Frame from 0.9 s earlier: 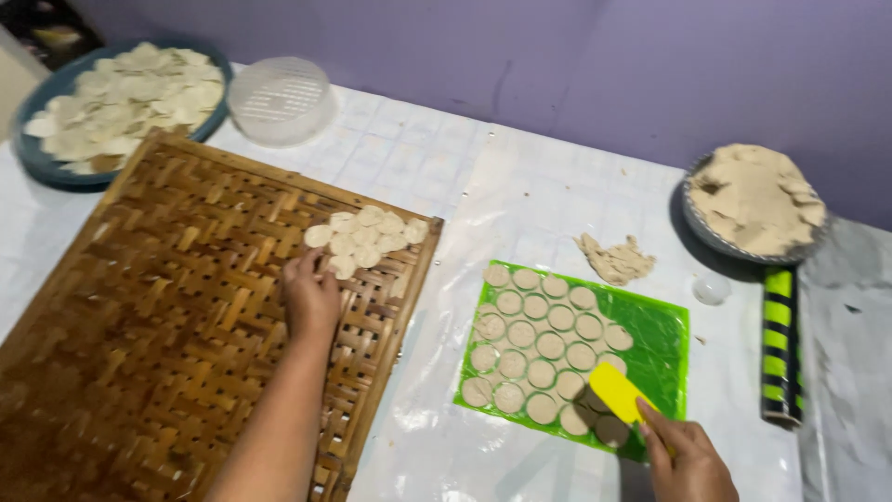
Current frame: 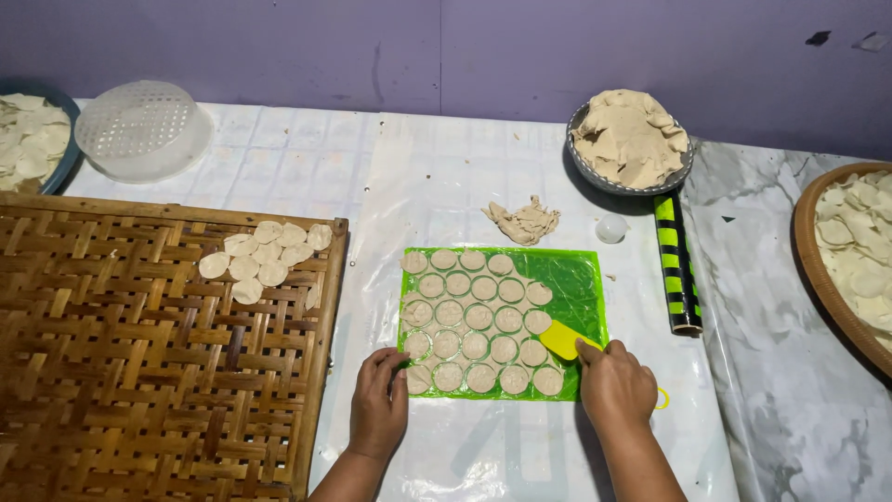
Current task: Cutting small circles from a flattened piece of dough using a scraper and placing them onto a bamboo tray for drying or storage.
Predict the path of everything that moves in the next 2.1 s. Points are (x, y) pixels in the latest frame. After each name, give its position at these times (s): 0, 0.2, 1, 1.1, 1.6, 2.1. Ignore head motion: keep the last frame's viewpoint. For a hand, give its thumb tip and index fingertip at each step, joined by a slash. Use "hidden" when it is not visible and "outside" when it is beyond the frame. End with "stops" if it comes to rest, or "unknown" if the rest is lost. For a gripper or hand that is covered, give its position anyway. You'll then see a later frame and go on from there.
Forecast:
yellow plastic scraper: (571, 344) (570, 337) (497, 360) (494, 361) (488, 367) (517, 369)
small dough circle: (537, 322) (536, 320) (456, 349) (455, 350) (420, 345) (250, 293)
left hand: (402, 373)/(405, 356) (400, 370)/(404, 354) (432, 342)/(449, 345) (436, 346)/(450, 345) (416, 347)/(415, 343) (245, 302)/(243, 298)
right hand: (585, 362)/(581, 347) (583, 355)/(581, 341) (525, 383)/(508, 356) (523, 384)/(505, 358) (513, 392)/(501, 366) (540, 382)/(534, 366)

